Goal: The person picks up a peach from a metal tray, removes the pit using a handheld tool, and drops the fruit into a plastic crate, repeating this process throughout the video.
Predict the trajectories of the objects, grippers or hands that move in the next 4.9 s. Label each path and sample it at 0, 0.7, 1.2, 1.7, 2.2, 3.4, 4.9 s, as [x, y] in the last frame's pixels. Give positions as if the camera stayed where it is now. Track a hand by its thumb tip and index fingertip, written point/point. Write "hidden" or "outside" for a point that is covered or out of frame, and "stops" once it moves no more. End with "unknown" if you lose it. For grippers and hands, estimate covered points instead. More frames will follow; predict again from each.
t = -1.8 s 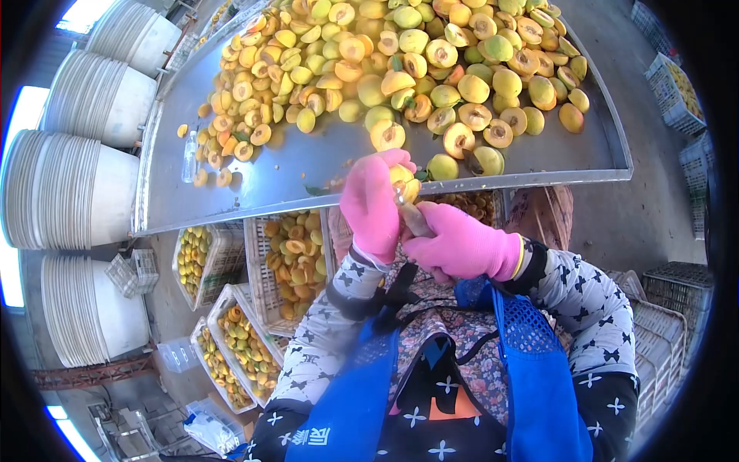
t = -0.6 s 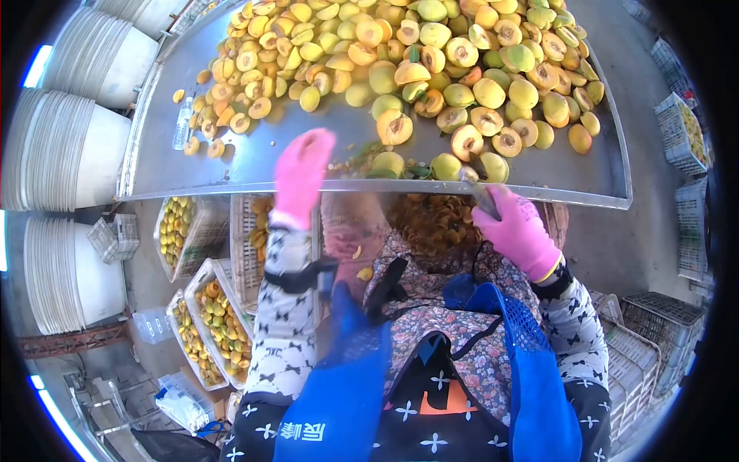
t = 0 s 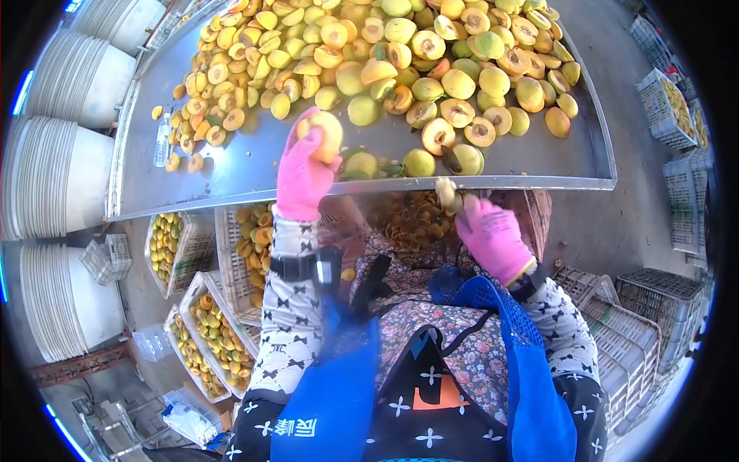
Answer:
metal pitting tool: [451, 199] [445, 229] [436, 220] [423, 232] [403, 211] [460, 145] [402, 201]
large orange-yellow peach half: [322, 135] [378, 198] [404, 243] [366, 213] [378, 208] [395, 183] [368, 202]
left hand: [315, 136]/[316, 117] [359, 179]/[376, 168] [401, 222]/[418, 207] [363, 201]/[373, 185] [356, 187]/[367, 168] [364, 189]/[387, 153] [370, 184]/[371, 165]
right hand: [459, 221]/[471, 212] [443, 250]/[450, 224] [437, 239]/[445, 215] [418, 251]/[416, 243] [399, 233]/[410, 205] [434, 171]/[435, 161] [407, 227]/[412, 210]

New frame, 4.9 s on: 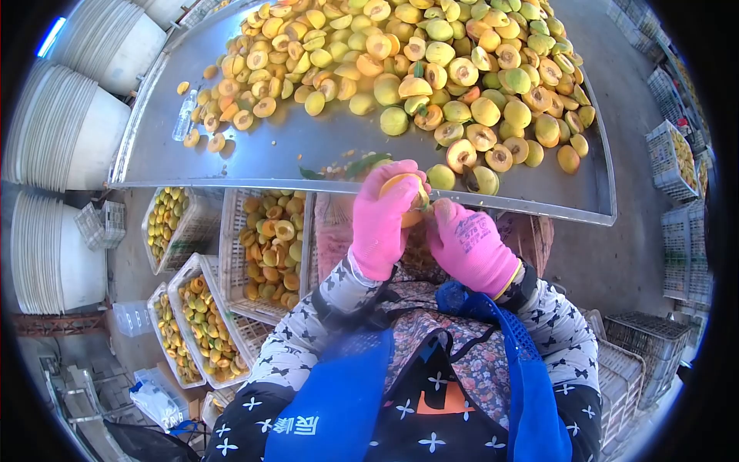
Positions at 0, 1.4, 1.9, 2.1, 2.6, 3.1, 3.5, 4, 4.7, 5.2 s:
metal pitting tool: [427, 207] [473, 218] [470, 213] [441, 196] [437, 210] [418, 218] [425, 230] [430, 259] [480, 236] [454, 217]
yellow-green peach half: [394, 120] [394, 120] [387, 136] [402, 174] [413, 198] [415, 190] [423, 198] [401, 221] hidden hidden
yellow-green peach half: [389, 169] [389, 169] [389, 169] [389, 169] [389, 169] [389, 169] [389, 169] [389, 169] [397, 168] [418, 166]
left hand: [407, 183]/[409, 166] [349, 143]/[342, 133] [368, 125]/[385, 113] [372, 142]/[403, 139] [415, 174]/[422, 165] [396, 163]/[412, 166] [413, 165]/[430, 180] [408, 201]/[414, 221] [406, 177]/[385, 153] [429, 176]/[403, 154]
right hand: [428, 231]/[435, 216] [471, 232]/[479, 223] [462, 237]/[468, 213] [433, 215]/[443, 185] [435, 232]/[444, 207] [412, 243]/[427, 227] [413, 262]/[419, 259] [426, 295]/[429, 294] [479, 257]/[485, 241] [449, 238]/[454, 214]

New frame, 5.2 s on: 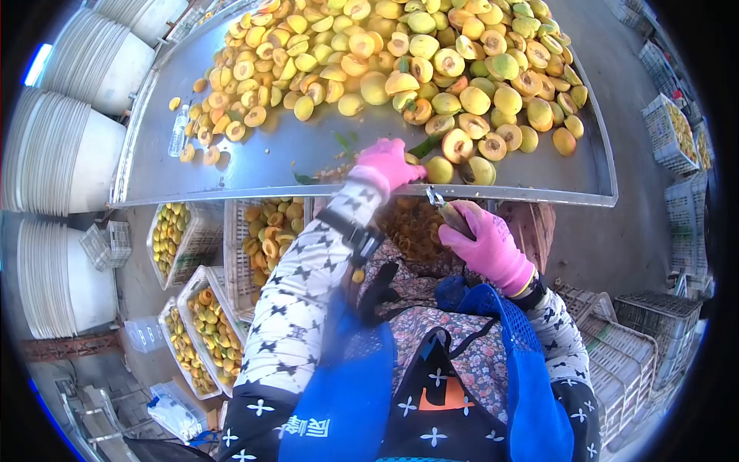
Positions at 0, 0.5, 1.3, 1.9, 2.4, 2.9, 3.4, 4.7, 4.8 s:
metal pitting tool: [448, 211] [451, 202] [450, 202] [435, 201] [426, 205] [421, 225] [427, 237] [471, 202] [442, 200]
yellow-green peach half: [410, 162] [413, 158] [429, 188] [408, 188] [403, 195] [415, 192] [421, 200] hidden hidden
yellow-green peach half: [438, 170] [438, 170] [438, 170] [438, 170] [438, 170] [438, 170] [438, 170] [370, 147] [376, 165]
left hand: [423, 171]/[395, 151] [427, 173]/[402, 145] [403, 166]/[431, 144] [393, 165]/[402, 147] [410, 178]/[406, 159] [395, 149]/[427, 175] [411, 172]/[424, 193] [342, 126]/[375, 120] [347, 133]/[388, 129]
right hand: [445, 233]/[449, 208] [445, 225]/[451, 197] [439, 224]/[450, 194] [432, 219]/[439, 189] [426, 229]/[435, 213] [412, 248]/[418, 238] [424, 265]/[423, 268] [466, 223]/[470, 199] [436, 221]/[445, 189]

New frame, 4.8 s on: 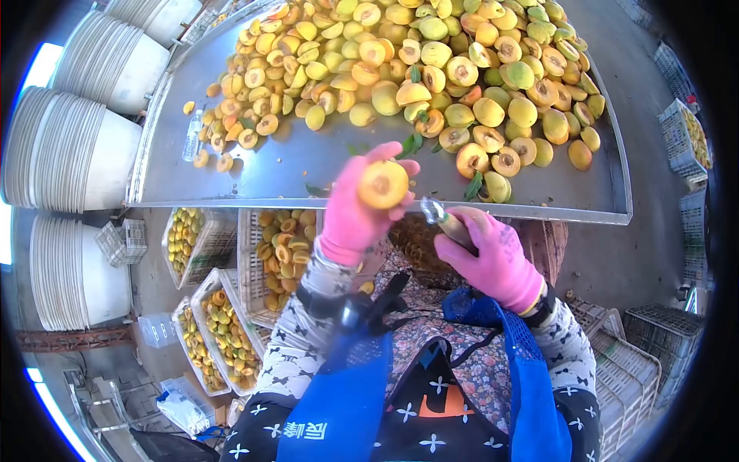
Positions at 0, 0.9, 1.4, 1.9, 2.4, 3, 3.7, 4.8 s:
metal pitting tool: [448, 224] [426, 223] [431, 226] [427, 230] [408, 245] [435, 278] [502, 232] [429, 251]
yellow-green peach half: [382, 185] [406, 210] [402, 212] [405, 223] [398, 213] [299, 251] hidden hidden
orange peach half: [472, 161] [472, 161] [472, 161] [472, 161] [472, 161] [472, 161] [459, 169] [419, 218]
left hand: [352, 154]/[395, 148] [389, 184]/[416, 184] [376, 187]/[400, 164] [409, 211]/[413, 189] [375, 181]/[401, 191] [299, 233]/[307, 230] [464, 173]/[459, 159] [398, 181]/[426, 189]
right hand: [441, 246]/[451, 212] [430, 242]/[436, 222] [433, 243]/[438, 219] [431, 253]/[442, 237] [402, 267]/[408, 247] [436, 305]/[441, 304] [490, 253]/[496, 237] [416, 282]/[418, 275]

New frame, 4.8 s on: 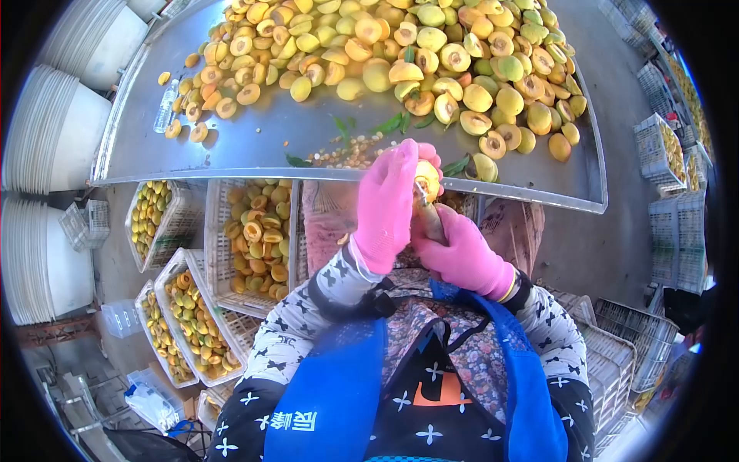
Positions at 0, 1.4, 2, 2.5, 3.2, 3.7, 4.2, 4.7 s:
metal pitting tool: [430, 217] [479, 154] [461, 113] [454, 150] [461, 140] [429, 180] [426, 185] [421, 199]
orange peach half: [425, 181] [244, 198] hidden hidden hidden hidden hidden hidden
green-skinned peach half: [484, 167] [476, 162] [451, 144] [427, 176] [431, 180] [406, 166] [404, 176] [403, 176]
left hand: [407, 142]/[431, 155] [252, 197]/[240, 175] [259, 217]/[264, 210] [415, 174]/[421, 144] [427, 151]/[445, 150] [400, 159]/[404, 136] [410, 181]/[409, 151] [395, 148]/[408, 141]
right hand: [417, 249]/[417, 243] [473, 171]/[488, 147] [458, 129]/[457, 121] [447, 176]/[427, 153] [448, 162]/[454, 133] [424, 197]/[440, 181] [419, 205]/[437, 193] [404, 223]/[415, 221]

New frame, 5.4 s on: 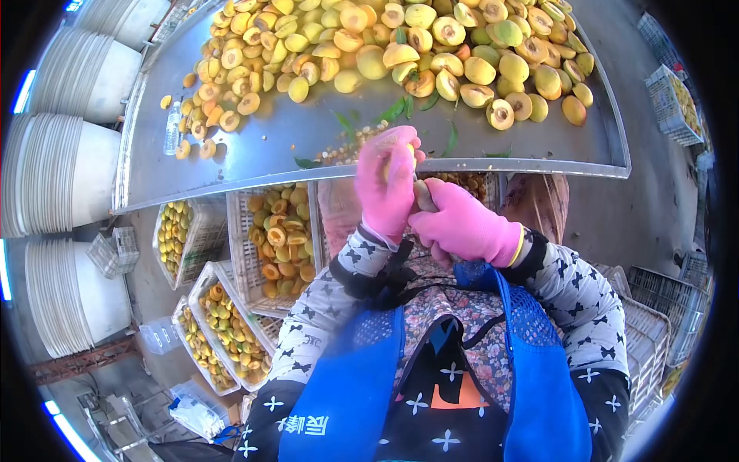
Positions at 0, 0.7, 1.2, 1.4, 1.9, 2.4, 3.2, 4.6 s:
metal pitting tool: [423, 195] [415, 202] [427, 214] [432, 219] [459, 228] [470, 211] [437, 199] [461, 218]
green-skinned peach half: [396, 162] [404, 168] [417, 183] [425, 187] [287, 218] hidden hidden hidden
left hand: [397, 147]/[408, 138] [373, 138]/[400, 139] [407, 143]/[427, 166] [420, 143]/[437, 171] [282, 201]/[286, 196] [298, 236]/[267, 233] [291, 221]/[268, 219] [445, 212]/[461, 197]
right hand: [412, 226]/[416, 219] [409, 226]/[416, 206] [423, 249]/[427, 245] [432, 253]/[430, 250] [468, 244]/[463, 223] [465, 228]/[471, 208] [434, 213]/[438, 195] [450, 231]/[452, 218]

